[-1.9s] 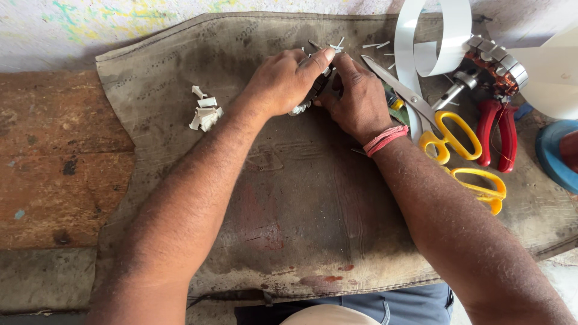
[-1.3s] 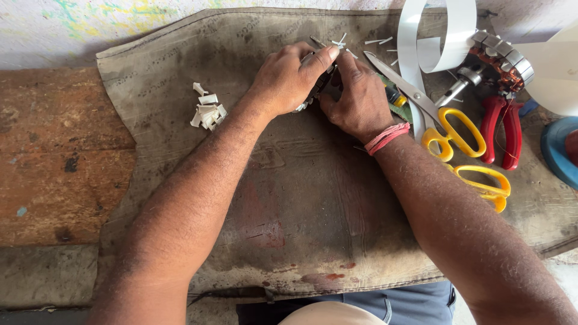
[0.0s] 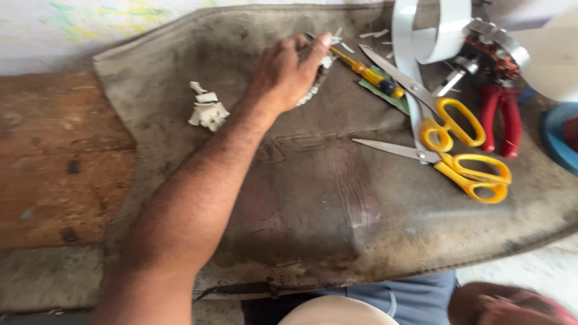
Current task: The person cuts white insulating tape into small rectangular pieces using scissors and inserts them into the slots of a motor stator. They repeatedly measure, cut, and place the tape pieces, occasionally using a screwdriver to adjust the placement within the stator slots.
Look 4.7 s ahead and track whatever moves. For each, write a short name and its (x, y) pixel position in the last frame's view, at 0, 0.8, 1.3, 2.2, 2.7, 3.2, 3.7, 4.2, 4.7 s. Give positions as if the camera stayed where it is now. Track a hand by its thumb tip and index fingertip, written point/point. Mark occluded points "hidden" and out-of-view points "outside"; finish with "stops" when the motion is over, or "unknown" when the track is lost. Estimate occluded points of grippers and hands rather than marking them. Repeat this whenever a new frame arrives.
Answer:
slotted metal stator ring with white inserts: (313, 74) (317, 71) (316, 65) (310, 72) (303, 72) (305, 66) (310, 68) (309, 66) (311, 71)
left hand: (327, 37)/(315, 56) (318, 69)/(323, 32) (322, 45)/(317, 20) (324, 46)/(312, 20) (318, 51)/(308, 17) (318, 37)/(292, 27) (316, 38)/(290, 28) (285, 6)/(270, 10) (222, 174)/(217, 161)
right hand: (335, 298)/(331, 283) (375, 206)/(363, 197) (354, 47)/(347, 31) (332, 76)/(336, 47) (337, 79)/(335, 28) (336, 78)/(336, 31) (335, 78)/(334, 37) (326, 96)/(328, 34) (330, 91)/(336, 33)

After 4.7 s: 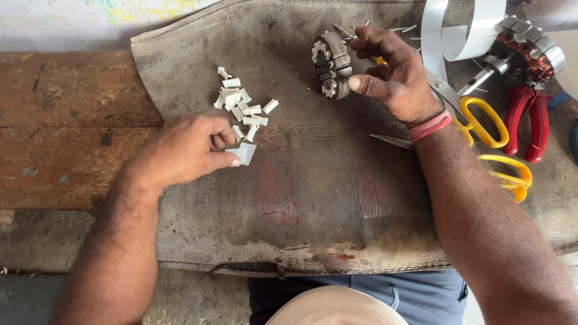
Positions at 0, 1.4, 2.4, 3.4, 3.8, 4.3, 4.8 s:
small white rectangular tape piece: (245, 153) (247, 148) (399, 77) (359, 142) (378, 134) (388, 123) (385, 125)
small white square tape piece: (233, 154) hidden hidden (360, 107) (359, 91) stops
long curled strip of white insulating tape: (460, 29) (460, 29) (476, 3) (457, 21) stops
left hand: (241, 160)/(236, 148) (251, 155)/(234, 146) (389, 78)/(370, 73) (348, 128)/(350, 125) (369, 118)/(371, 117) (379, 111)/(381, 92) (380, 112)/(380, 81)
right hand: (350, 86)/(359, 30) (356, 80)/(364, 34) (444, 20)/outside (368, 118)/(386, 98) (397, 88)/(411, 82) (396, 117)/(390, 101) (391, 118)/(389, 110)

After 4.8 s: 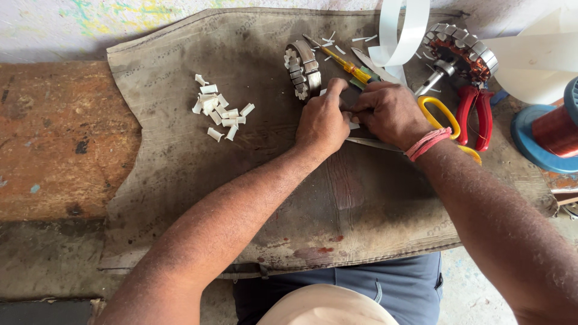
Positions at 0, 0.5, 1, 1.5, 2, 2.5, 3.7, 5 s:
yellow-handled scissors with slim blades: (423, 152) (423, 152) (423, 152) (423, 152) (429, 153) (437, 153) (429, 135) (422, 138)
left hand: (348, 113)/(345, 86) (345, 115)/(347, 98) (344, 118)/(350, 101) (340, 126)/(346, 111) (354, 122)/(346, 107) (348, 107)/(349, 93) (338, 138)/(351, 88) (341, 134)/(351, 85)
right hand: (358, 118)/(355, 112) (361, 116)/(359, 115) (362, 118)/(351, 116) (374, 125)/(361, 117) (383, 152)/(374, 134) (375, 127)/(388, 120) (362, 114)/(369, 113) (367, 106)/(372, 107)

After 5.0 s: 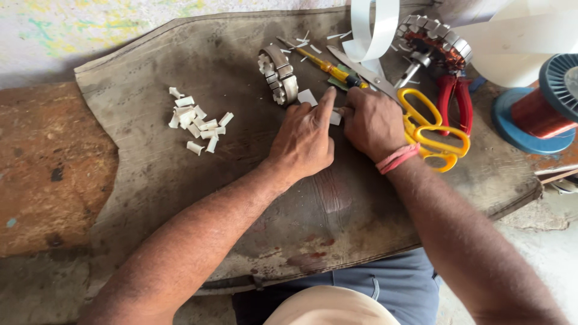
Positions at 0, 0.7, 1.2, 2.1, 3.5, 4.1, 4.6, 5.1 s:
yellow-handled scissors with slim blades: (405, 135) (405, 134) (411, 132) (404, 134) (409, 137) stops
small white rectangular tape piece: (334, 117) (334, 117) (334, 114) (330, 113) (334, 115) (337, 115) (334, 100) (226, 28)
left hand: (322, 136)/(328, 87) (323, 137)/(325, 86) (330, 140)/(318, 82) (323, 134)/(315, 81) (320, 142)/(326, 88) (323, 123)/(321, 126) (330, 109)/(324, 105) (235, 32)/(222, 25)
right hand: (347, 106)/(352, 107) (343, 108)/(347, 103) (350, 110)/(349, 102) (345, 126)/(338, 114) (347, 142)/(342, 129) (352, 137)/(355, 133) (357, 131)/(359, 128) (329, 131)/(326, 62)

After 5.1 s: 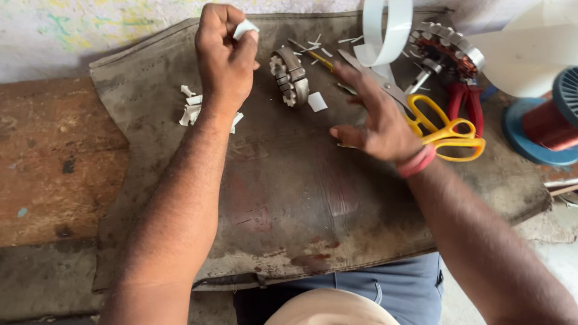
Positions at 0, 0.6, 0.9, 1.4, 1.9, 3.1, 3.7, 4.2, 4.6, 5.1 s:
yellow-handled scissors with slim blades: (423, 143) (423, 143) (423, 143) (423, 143) (423, 143) (423, 143) (428, 154) (448, 161) (378, 108) (353, 109)
small white rectangular tape piece: (246, 30) (284, 49) (292, 61) (298, 62) (299, 63) (286, 57) (345, 109) (325, 87) (316, 73) (329, 39)
left hand: (254, 34)/(242, 27) (279, 50)/(276, 37) (283, 61)/(286, 47) (290, 63)/(287, 54) (291, 62)/(288, 54) (274, 55)/(271, 54) (345, 111)/(345, 92) (331, 88)/(329, 79) (319, 74)/(320, 64) (334, 39)/(334, 27)
right hand: (339, 134)/(340, 66) (299, 114)/(288, 47) (293, 112)/(291, 43) (295, 111)/(294, 44) (295, 112)/(295, 42) (330, 84)/(339, 32) (455, 159)/(445, 142) (453, 175)/(470, 169) (401, 156)/(398, 108) (362, 162)/(353, 106)

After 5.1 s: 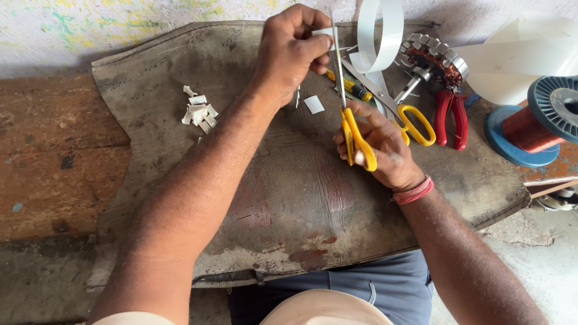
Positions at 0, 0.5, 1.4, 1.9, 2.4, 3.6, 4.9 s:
yellow-handled scissors with slim blades: (345, 107) (344, 104) (345, 106) (349, 104) (353, 101) (355, 101) (408, 112)
small white rectangular tape piece: (323, 39) (326, 45) (327, 47) (333, 53) (338, 57) (341, 71) (344, 140)
left hand: (328, 39)/(328, 28) (330, 45)/(329, 35) (331, 48)/(330, 38) (337, 53)/(337, 44) (343, 57)/(342, 50) (345, 71)/(344, 65) (340, 133)/(345, 132)
right hand: (356, 157)/(346, 104) (346, 158)/(348, 102) (346, 161)/(346, 104) (348, 159)/(351, 101) (352, 159)/(354, 98) (351, 157)/(356, 99) (378, 142)/(379, 134)

